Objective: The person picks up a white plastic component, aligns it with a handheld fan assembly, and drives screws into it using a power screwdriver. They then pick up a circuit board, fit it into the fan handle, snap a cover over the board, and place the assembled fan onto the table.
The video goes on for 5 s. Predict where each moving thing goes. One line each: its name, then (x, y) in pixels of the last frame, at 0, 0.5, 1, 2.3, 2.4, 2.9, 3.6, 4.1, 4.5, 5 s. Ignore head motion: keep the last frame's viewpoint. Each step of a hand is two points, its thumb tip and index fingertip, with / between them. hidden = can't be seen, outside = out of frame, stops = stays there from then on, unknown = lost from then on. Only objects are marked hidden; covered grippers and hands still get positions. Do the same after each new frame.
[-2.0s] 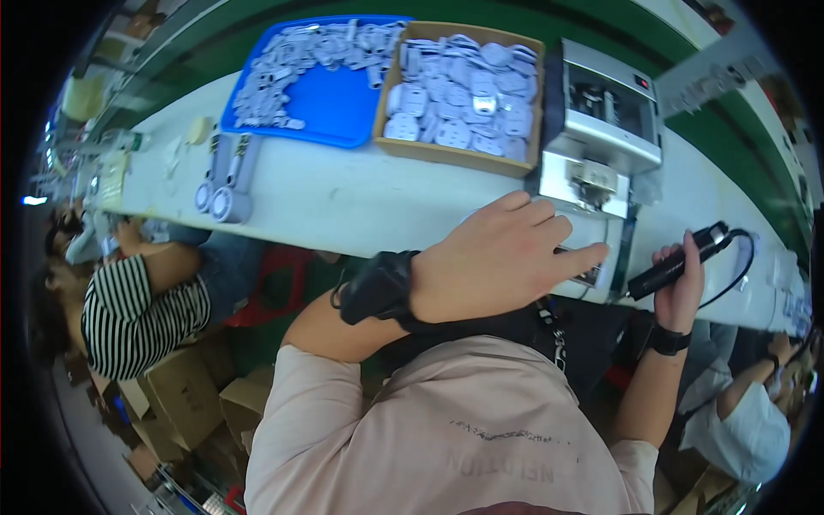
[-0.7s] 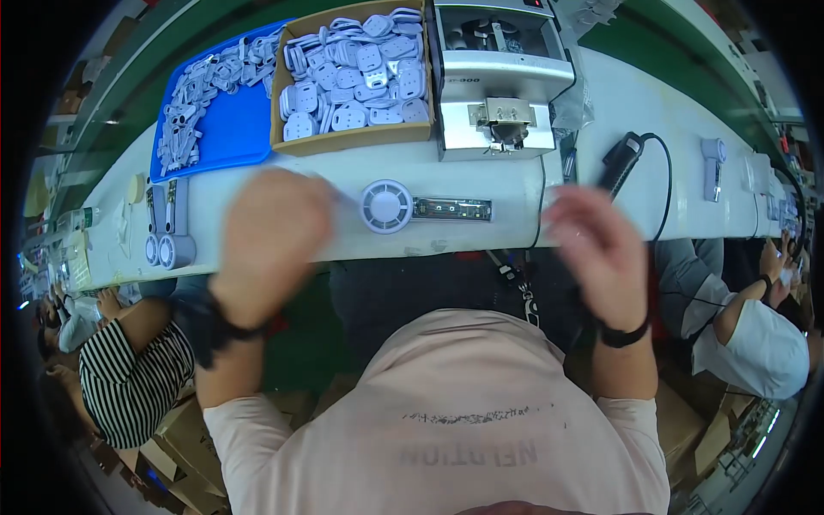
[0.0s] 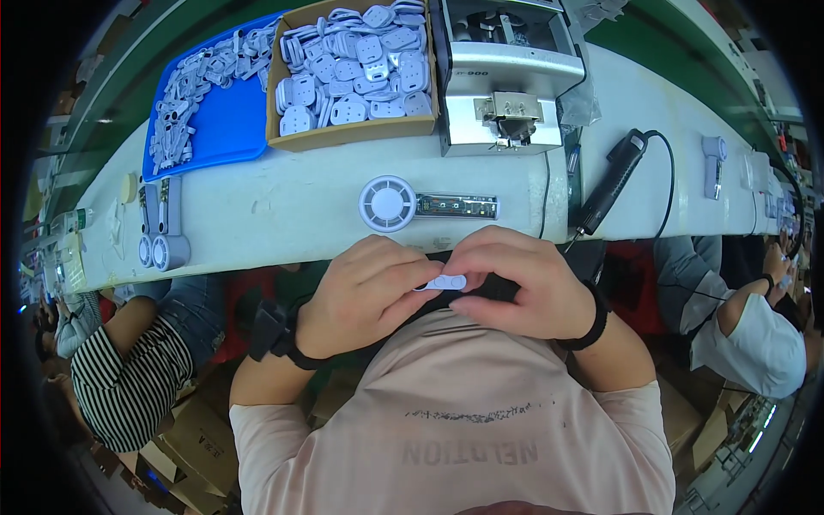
lavender handheld fan: (425, 205) (425, 205) (429, 206) (441, 213) (443, 214) (441, 221) (437, 233) (439, 226) (421, 226) (181, 190)
narrow lavender handle cover: (443, 282) (456, 210) (439, 204) (441, 207) (443, 209) (448, 221) (445, 241) (446, 235) (428, 233) (186, 190)
left hand: (435, 294)/(438, 268) (413, 266)/(407, 233) (426, 221)/(432, 192) (423, 226)/(433, 200) (422, 225)/(433, 199) (425, 238)/(437, 211) (433, 252)/(442, 212) (430, 242)/(437, 210) (423, 236)/(432, 199) (191, 210)/(174, 195)
right hand: (465, 299)/(453, 274) (476, 235)/(467, 211) (460, 219)/(452, 199) (477, 231)/(488, 218) (473, 233)/(483, 219) (457, 238)/(465, 210) (462, 251)/(454, 215) (461, 239)/(451, 210) (454, 239)/(446, 203) (583, 250)/(590, 208)

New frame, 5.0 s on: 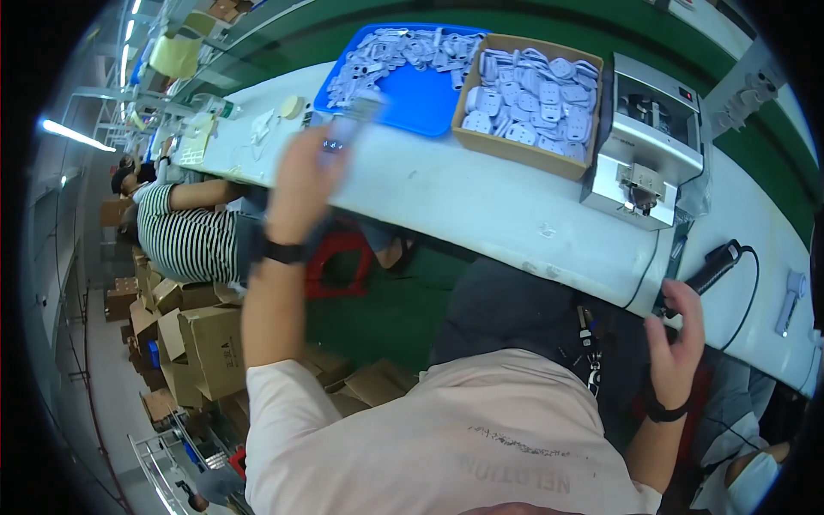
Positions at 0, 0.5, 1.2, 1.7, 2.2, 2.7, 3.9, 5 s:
black power screwdriver: (702, 277) (702, 277) (702, 277) (702, 277) (702, 277) (702, 277) (722, 269) (725, 177)
lavender handheld fan: (342, 133) (289, 152) (317, 156) stops
lavender handheld fan: (792, 300) (793, 291) (784, 323) (620, 269) (614, 258) (618, 268) (605, 252) (588, 249)
narrow lavender handle cover: (344, 135) (290, 145) (301, 145) (315, 146) stops
lavender square end cap: hidden hidden hidden hidden (595, 230) (602, 252) (605, 263) (605, 261)
left hand: (342, 153)/(332, 134) (269, 142)/(268, 140) (458, 138)/(461, 109) (522, 88)/(534, 75) (579, 238)/(588, 204) (586, 274)/(607, 250) (600, 279)/(614, 243) (606, 282)/(611, 246)
right hand: (654, 320)/(671, 283) (775, 297)/(785, 305) (798, 334)/(810, 327) (609, 294)/(629, 254) (592, 277)/(615, 219) (622, 279)/(644, 230) (691, 256)/(722, 230) (662, 147)/(690, 124)

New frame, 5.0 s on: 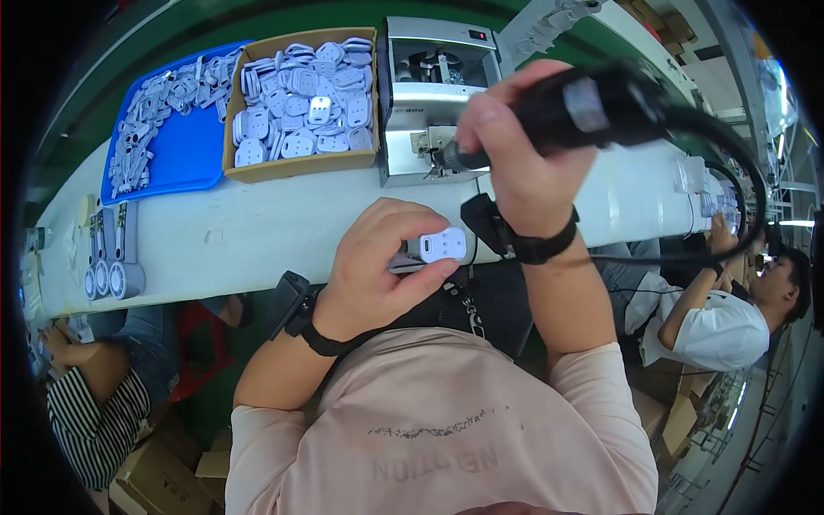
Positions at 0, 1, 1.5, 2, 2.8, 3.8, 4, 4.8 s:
black power screwdriver: (560, 118) (620, 223) (596, 204) (626, 209) (668, 235) (654, 255) (654, 258) (665, 257)
lavender handheld fan: (418, 252) (426, 248) (431, 249) (436, 254) (433, 250) (429, 240) (424, 239) (421, 247)
left hand: (452, 263)/(443, 229) (455, 259)/(450, 218) (460, 255)/(459, 219) (465, 272)/(458, 227) (457, 261)/(460, 223) (450, 253)/(458, 235) (448, 253)/(454, 238) (454, 262)/(452, 216)
right hand: (475, 110)/(508, 75) (712, 273)/(700, 112) (667, 264)/(662, 118) (665, 253)/(679, 139) (725, 254)/(727, 152) (711, 304)/(714, 192) (713, 299)/(717, 202) (721, 311)/(732, 198)

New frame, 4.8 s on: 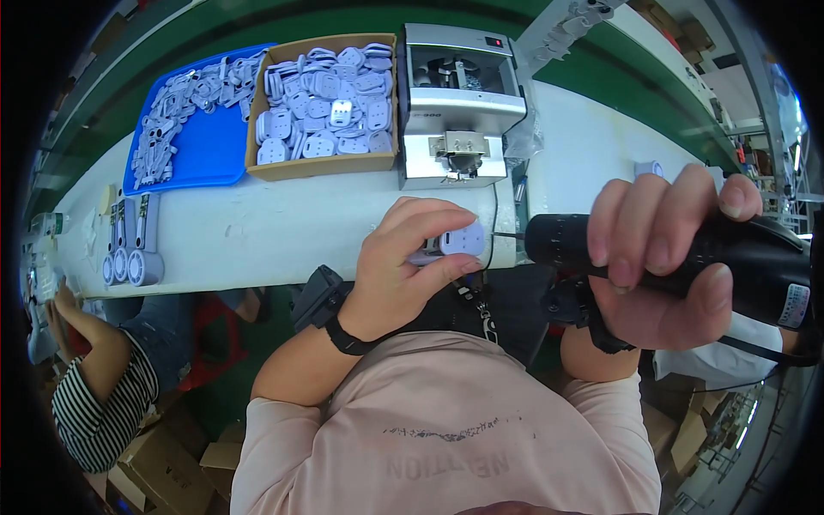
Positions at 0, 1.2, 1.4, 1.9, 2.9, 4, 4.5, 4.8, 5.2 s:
black power screwdriver: (669, 255) (639, 165) (572, 117) (649, 272) (656, 225) (551, 187) stops
lavender handheld fan: (438, 248) (435, 243) (442, 254) (444, 251) (466, 257) (384, 227) stops
narrow lavender handle cover: hidden hidden hidden hidden hidden (179, 157) (239, 161) (251, 156) (419, 233)
lavender square end cap: (462, 239) (459, 246) (463, 255) (470, 245) (497, 253) (448, 242) (448, 242) (448, 242) hidden
left hand: (469, 264)/(469, 218) (477, 284)/(467, 227) (474, 287)/(468, 229) (478, 274)/(477, 223) (480, 275)/(478, 232) (172, 139)/(166, 115) (228, 159)/(233, 141) (252, 180)/(254, 160) (381, 259)/(392, 219)
right hand: (728, 312)/(737, 196) (635, 150)/(642, 92) (501, 109)/(521, 73) (730, 340)/(757, 212) (698, 196)/(680, 171) (554, 197)/(568, 167) (489, 230)/(490, 201) (458, 253)/(459, 220) (426, 251)/(424, 226)

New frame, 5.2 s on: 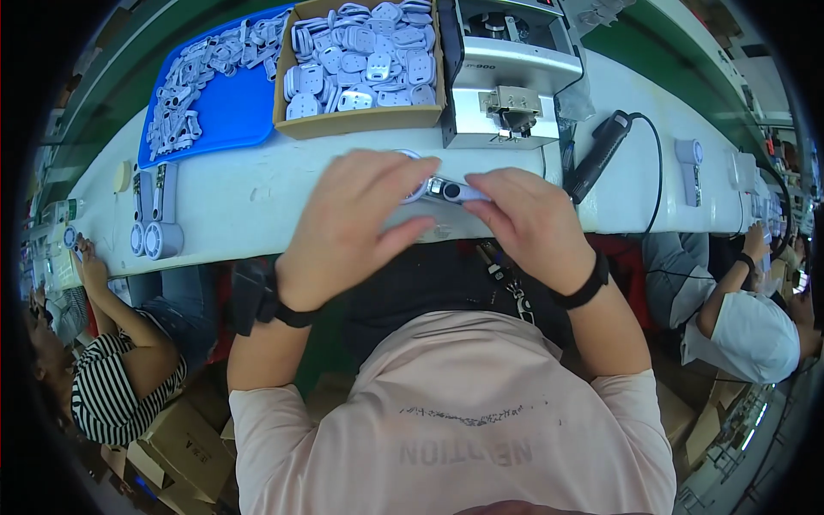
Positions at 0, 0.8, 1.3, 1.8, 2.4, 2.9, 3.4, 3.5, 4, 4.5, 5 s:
lavender handheld fan: (431, 187) (433, 203) (432, 206) (443, 206) (439, 203) (437, 230) (428, 222) (428, 218) (417, 220) (426, 212) (191, 190)
narrow lavender handle cover: (465, 193) (468, 193) (449, 204) (452, 209) (448, 205) (438, 238) (430, 227) (430, 224) (416, 225) (428, 213) (192, 192)
left hand: (423, 221)/(438, 176) (430, 227)/(438, 184) (430, 220)/(439, 190) (434, 220)/(440, 195) (431, 226)/(443, 205) (432, 250)/(435, 215) (427, 239)/(429, 206) (431, 240)/(432, 205) (422, 239)/(423, 199) (428, 229)/(446, 182) (201, 232)/(174, 202)
right hand: (471, 213)/(470, 186) (479, 204)/(478, 183) (464, 214)/(456, 195) (482, 219)/(475, 199) (467, 221)/(470, 196) (464, 249)/(457, 215) (454, 235)/(447, 201) (453, 234)/(445, 203) (446, 233)/(437, 203) (452, 223)/(450, 188) (482, 195)/(474, 166)

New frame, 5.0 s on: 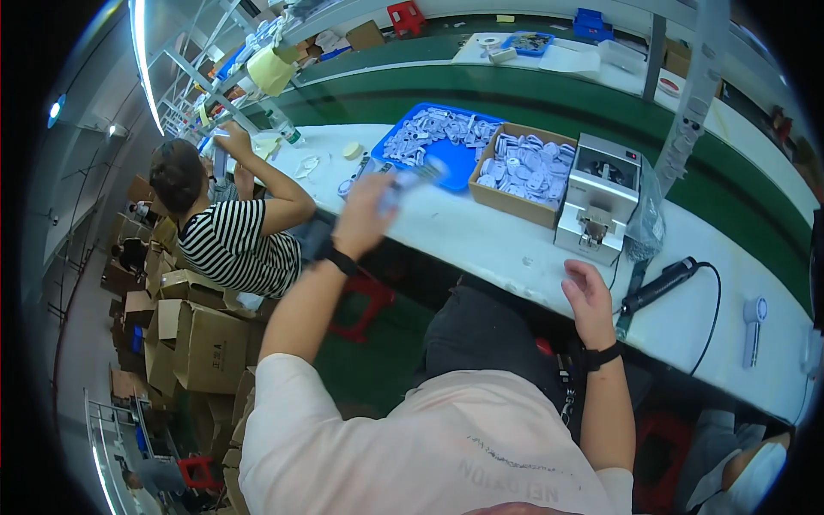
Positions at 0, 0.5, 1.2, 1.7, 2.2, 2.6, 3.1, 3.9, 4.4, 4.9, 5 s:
black power screwdriver: (659, 285) (659, 285) (659, 285) (659, 285) (659, 285) (659, 285) (659, 285) (695, 303) (679, 278) (645, 193) (645, 193)
lavender handheld fan: (407, 183) (354, 192) (372, 185) stops
lavender handheld fan: (753, 328) (753, 328) (754, 319) (636, 302) (575, 267) (574, 265) (580, 263) (565, 274) stops
narrow lavender handle cover: (407, 184) (354, 186) (363, 182) (373, 178) stops
lavender square end cap: hidden hidden hidden hidden (533, 163) (559, 217) (586, 253) (571, 273) stops
left hand: (397, 206)/(397, 178) (319, 176)/(314, 170) (382, 193)/(378, 173) (516, 181)/(519, 167) (537, 178)/(528, 170) (551, 219)/(558, 207) (573, 267)/(586, 253) (564, 288)/(575, 259) stops
right hand: (567, 284)/(571, 266) (548, 296)/(560, 279) (751, 342)/(761, 342) (639, 308)/(654, 277) (572, 275)/(582, 250) (571, 276)/(583, 249) (576, 276)/(589, 250) (671, 291)/(700, 277) (654, 275)/(677, 257) (604, 199)/(626, 176) (601, 200)/(622, 176)

